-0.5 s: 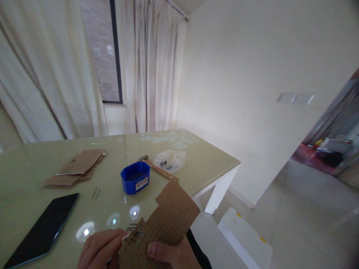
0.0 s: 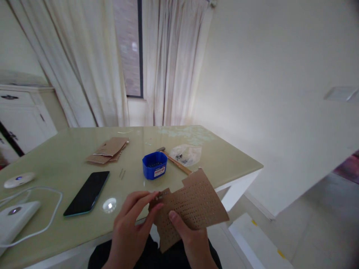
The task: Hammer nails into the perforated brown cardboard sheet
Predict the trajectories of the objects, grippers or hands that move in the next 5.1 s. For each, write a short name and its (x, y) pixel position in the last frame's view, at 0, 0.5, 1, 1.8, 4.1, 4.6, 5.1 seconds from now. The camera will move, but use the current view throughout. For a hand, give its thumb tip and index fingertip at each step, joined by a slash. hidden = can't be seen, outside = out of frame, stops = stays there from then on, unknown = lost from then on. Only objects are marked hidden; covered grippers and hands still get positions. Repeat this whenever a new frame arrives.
perforated brown cardboard sheet: (190, 209) (186, 210) (183, 206) (184, 208) hidden hidden hidden
left hand: (155, 204)/(156, 195) (147, 194)/(151, 191) (129, 169)/(125, 166) (162, 198)/(164, 193) (151, 179)/(157, 168) unknown
right hand: (172, 211)/(176, 200) (173, 210)/(176, 201) (171, 209)/(174, 200) (168, 215)/(169, 207) unknown

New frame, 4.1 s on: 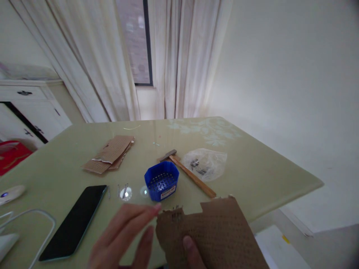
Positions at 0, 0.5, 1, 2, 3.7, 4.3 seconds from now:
perforated brown cardboard sheet: hidden hidden hidden (200, 219) (183, 219) (191, 203)

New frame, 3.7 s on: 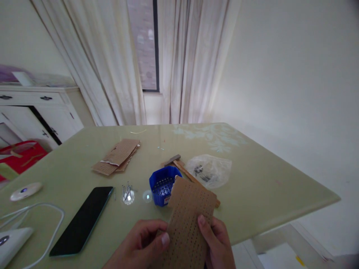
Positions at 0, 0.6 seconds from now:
perforated brown cardboard sheet: (186, 226) (195, 210)
left hand: (163, 223)/(167, 223) (125, 164)/(125, 167)
right hand: (202, 215)/(195, 220) (207, 202)/(202, 203)

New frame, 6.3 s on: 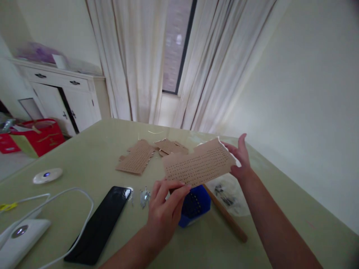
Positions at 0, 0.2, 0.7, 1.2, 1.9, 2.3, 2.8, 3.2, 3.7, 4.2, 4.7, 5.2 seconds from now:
perforated cardboard sheet with white torn edge: (199, 166) (205, 179) (206, 207) (208, 212) (202, 214) (188, 211) (168, 230) (166, 232) (177, 231) (177, 227) (180, 223) (221, 234)
left hand: (182, 191)/(191, 189) (188, 196)/(191, 185) (183, 184)/(178, 177) (187, 187)/(180, 178) (188, 187)/(180, 176) (176, 179)/(177, 179) (161, 208)/(164, 193) (170, 207)/(172, 200) (178, 204)/(181, 199) (148, 177)/(146, 177) (162, 201)/(156, 192) (180, 218)/(181, 204)

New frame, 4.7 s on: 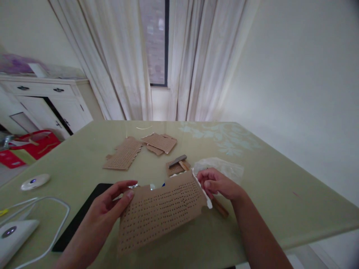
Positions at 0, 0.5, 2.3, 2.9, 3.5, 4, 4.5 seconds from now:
perforated cardboard sheet with white torn edge: (163, 209) (204, 214) (187, 221) (171, 217) (160, 216) (158, 211) (162, 212)
blue plastic basket: hidden (174, 201) (167, 194) (164, 190) (161, 189) hidden hidden
left hand: (137, 191)/(137, 184) (155, 205)/(161, 192) (152, 173)/(160, 173) (153, 176)/(160, 178) (157, 175)/(165, 176) (160, 178)/(160, 173) (160, 175)/(159, 171)
right hand: (204, 184)/(199, 186) (205, 168)/(204, 164) (192, 175)/(189, 170) (198, 180)/(202, 181) (192, 188)/(203, 196) (193, 194)/(205, 204) (196, 171)/(205, 187)

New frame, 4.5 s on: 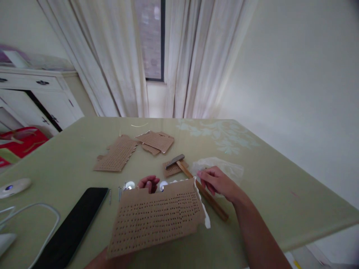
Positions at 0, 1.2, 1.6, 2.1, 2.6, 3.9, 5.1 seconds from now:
perforated cardboard sheet with white torn edge: (158, 216) (158, 215) (164, 226) (159, 224) (157, 226) (170, 224) (164, 230)
bunch of metal nails: (122, 191) hidden (130, 191) (141, 165) (142, 165) (144, 168) (144, 168)
left hand: (156, 177)/(155, 172) (119, 203)/(124, 195) (130, 194)/(133, 192) (141, 170)/(146, 164) (140, 171)/(142, 173) (168, 187)/(170, 190) (167, 188)/(165, 193)
right hand: (194, 172)/(204, 189) (185, 188)/(187, 182) (193, 189)/(194, 185) (189, 189)/(189, 185) (186, 187)/(187, 185) (184, 192)/(187, 185) (185, 198)/(183, 189)

